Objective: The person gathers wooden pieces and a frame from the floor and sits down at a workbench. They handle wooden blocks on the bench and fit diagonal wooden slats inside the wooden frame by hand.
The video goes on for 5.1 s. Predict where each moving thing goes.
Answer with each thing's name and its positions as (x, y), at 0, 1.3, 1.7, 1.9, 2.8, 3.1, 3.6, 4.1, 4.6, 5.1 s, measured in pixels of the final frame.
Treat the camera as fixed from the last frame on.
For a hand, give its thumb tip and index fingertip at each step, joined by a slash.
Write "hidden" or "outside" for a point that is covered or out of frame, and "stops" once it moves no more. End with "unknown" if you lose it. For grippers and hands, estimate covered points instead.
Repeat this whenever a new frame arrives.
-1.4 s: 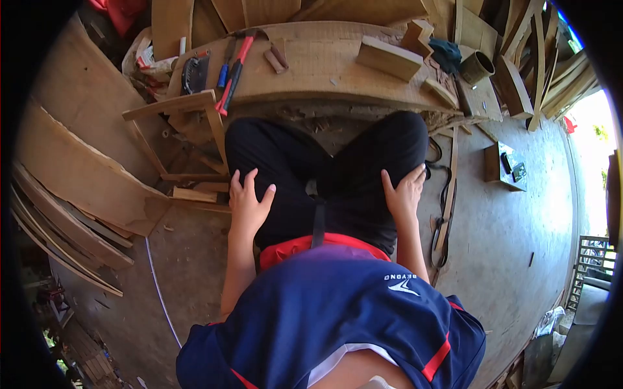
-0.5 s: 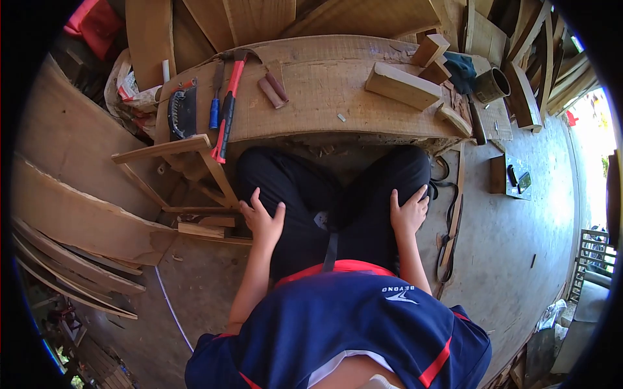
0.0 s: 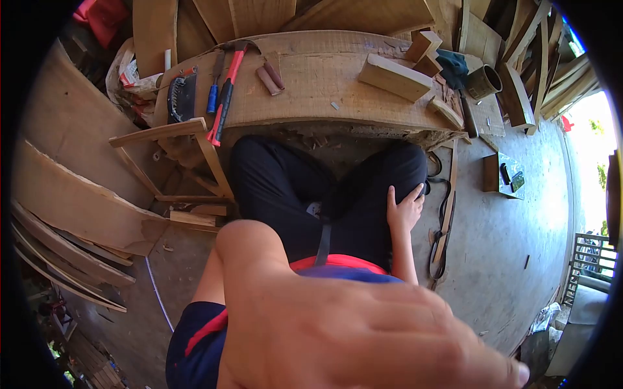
small white stub: (334, 105) (334, 105) (334, 105) (334, 105) (334, 105) (334, 105) (332, 104) (401, 110) (438, 110) (464, 111)
left hand: outside (279, 189)/(268, 173) (273, 188)/(262, 171) stops
right hand: (392, 188)/(425, 185) (388, 279)/(389, 279) (439, 278)/(436, 281) (410, 230)/(406, 236) (312, 70)/(322, 71) (332, 82)/(335, 82) (334, 105)/(340, 99) (400, 111)/(401, 110) (485, 114)/(485, 115) (494, 94)/(503, 93)

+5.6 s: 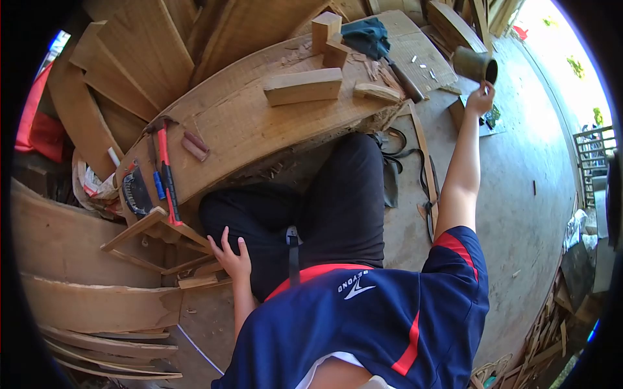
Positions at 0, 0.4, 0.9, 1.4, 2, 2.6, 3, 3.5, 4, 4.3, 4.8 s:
metal can: (474, 66) (458, 173) stops
long dark blade tool with handle: (403, 78) (403, 78) (403, 78) (399, 57) (477, 104) (463, 195) (473, 192) (493, 162) (477, 182) (476, 176) (474, 190)
teal cloth: (365, 37) (365, 37) (365, 37) (365, 37) (392, 72) (387, 85) stops
right hand: (482, 83)/(483, 82) (461, 169)/(463, 176) (440, 95)/(445, 95) (399, 66)/(410, 67) (475, 131)/(475, 131) (463, 205)/(467, 211) (468, 200)/(470, 210) (472, 161)/(481, 164) (460, 169)/(462, 170) (468, 170)/(469, 170) (480, 186)/(472, 181)

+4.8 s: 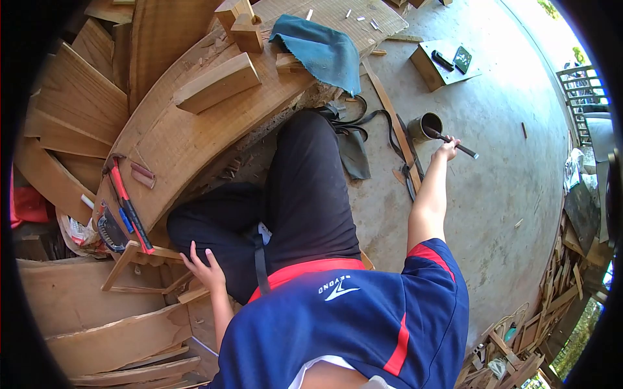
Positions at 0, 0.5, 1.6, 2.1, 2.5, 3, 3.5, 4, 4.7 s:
metal can: (424, 128) (424, 128) (424, 128) (425, 125) (419, 115) (407, 97) stops
long dark blade tool with handle: (454, 144) (453, 144) (453, 144) (452, 141) (450, 120) (438, 100) stops
small curved wood piece: (287, 62) (287, 62) (287, 62) (287, 62) (287, 62) (287, 62) (287, 62) (287, 69) (299, 33)
right hand: (460, 139)/(451, 135) (420, 106)/(426, 111) (411, 124)/(417, 135) (424, 131)/(431, 134) (425, 122)/(428, 118) (410, 108)/(415, 99) (332, 101)/(349, 81) (297, 82)/(310, 62) (307, 46)/(322, 33)

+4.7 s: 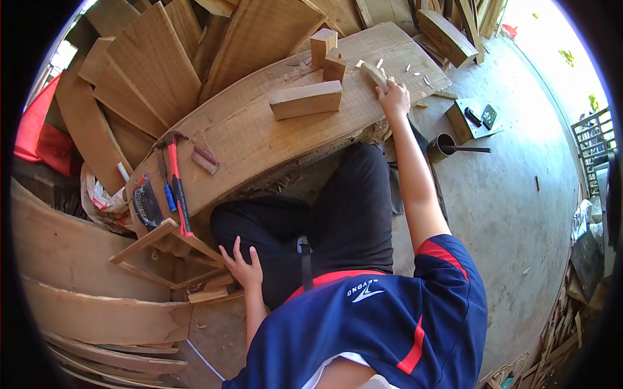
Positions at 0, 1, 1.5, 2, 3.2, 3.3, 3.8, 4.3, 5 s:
long wooden slat: hidden (222, 298) (222, 298) (222, 298) (222, 298) (222, 298) (224, 297) (223, 307) (174, 241)
left hand: (251, 249)/(237, 238) (262, 259)/(249, 248) (258, 245)/(260, 235) (262, 261)/(258, 249) (204, 290)/(201, 289) (217, 301)/(215, 302) (246, 290)/(248, 300) (239, 303)/(244, 298) (213, 282)/(228, 267)
right hand: (377, 89)/(389, 81) (344, 210)/(348, 188) (312, 204)/(309, 207) (260, 257)/(269, 265) (290, 211)/(288, 221) (294, 204)/(291, 214) (291, 221)/(288, 230) (284, 200)/(287, 200) (301, 112)/(314, 101)

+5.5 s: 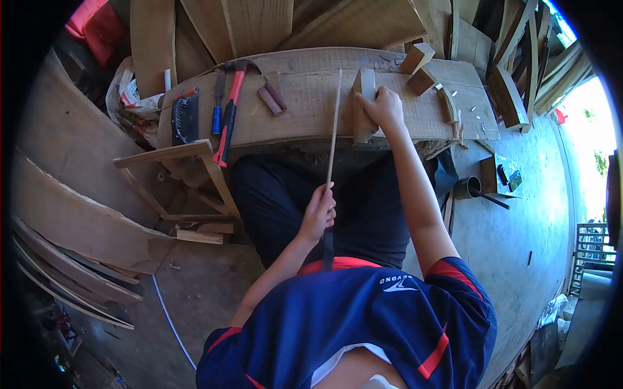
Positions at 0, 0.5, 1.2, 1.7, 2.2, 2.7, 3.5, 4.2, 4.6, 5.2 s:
long wooden slat: (334, 141) (344, 145) (343, 144) (352, 144) (343, 154) (194, 171) (212, 264) (209, 257) stops
flat rectangular wooden board: (200, 236) (200, 236) (200, 236) (200, 236) (200, 236) (200, 236) (200, 236) (194, 256) (273, 173) (368, 104)
left hand: (328, 191)/(334, 183) (340, 190)/(337, 179) (340, 201)/(318, 167) (353, 204)/(329, 173) (348, 203)/(324, 172) (246, 221)/(220, 212) (219, 241)/(211, 250) (199, 273)/(200, 270) (261, 216)/(259, 193) (358, 126)/(332, 111)
right hand: (357, 95)/(377, 99) (358, 86)/(376, 92) (377, 104)/(385, 117) (361, 101)/(372, 90) (360, 102)/(362, 94) (364, 100)/(371, 86) (362, 101)/(369, 88) (364, 101)/(371, 89) (392, 114)/(386, 111) (395, 161)/(389, 154)

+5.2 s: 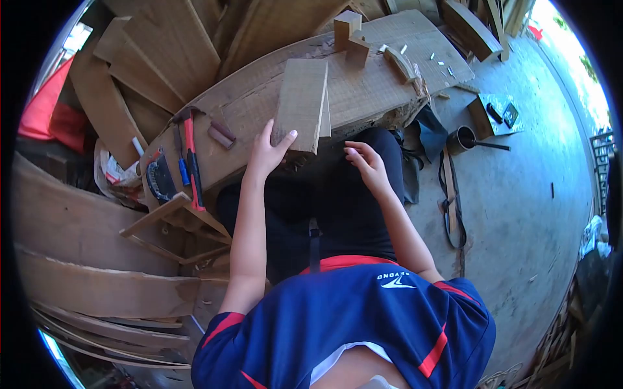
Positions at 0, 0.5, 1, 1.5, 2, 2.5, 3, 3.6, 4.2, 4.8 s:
thick wooden block: (324, 112) (320, 109) (298, 114) (296, 115) (289, 111) stops
flat rectangular wooden board: (301, 105) (301, 100) (290, 96) (291, 94) (294, 95) (282, 104) (276, 104) (278, 219) (247, 293) (236, 296)
left hand: (297, 133)/(274, 125) (317, 126)/(280, 92) (292, 119)/(273, 76) (281, 125)/(283, 77) (281, 125)/(282, 77) (282, 125)/(272, 78) (248, 111)/(254, 120) (238, 237)/(245, 230) (250, 312)/(257, 303) (273, 310)/(262, 299)
right hand: (352, 150)/(346, 144) (324, 139)/(328, 122) (292, 138)/(295, 120) (295, 128)/(299, 110) (309, 118)/(311, 98) (287, 76)/(296, 57) (290, 77)/(305, 55) (312, 185)/(318, 166) (276, 132)/(301, 90) (274, 138)/(289, 92)

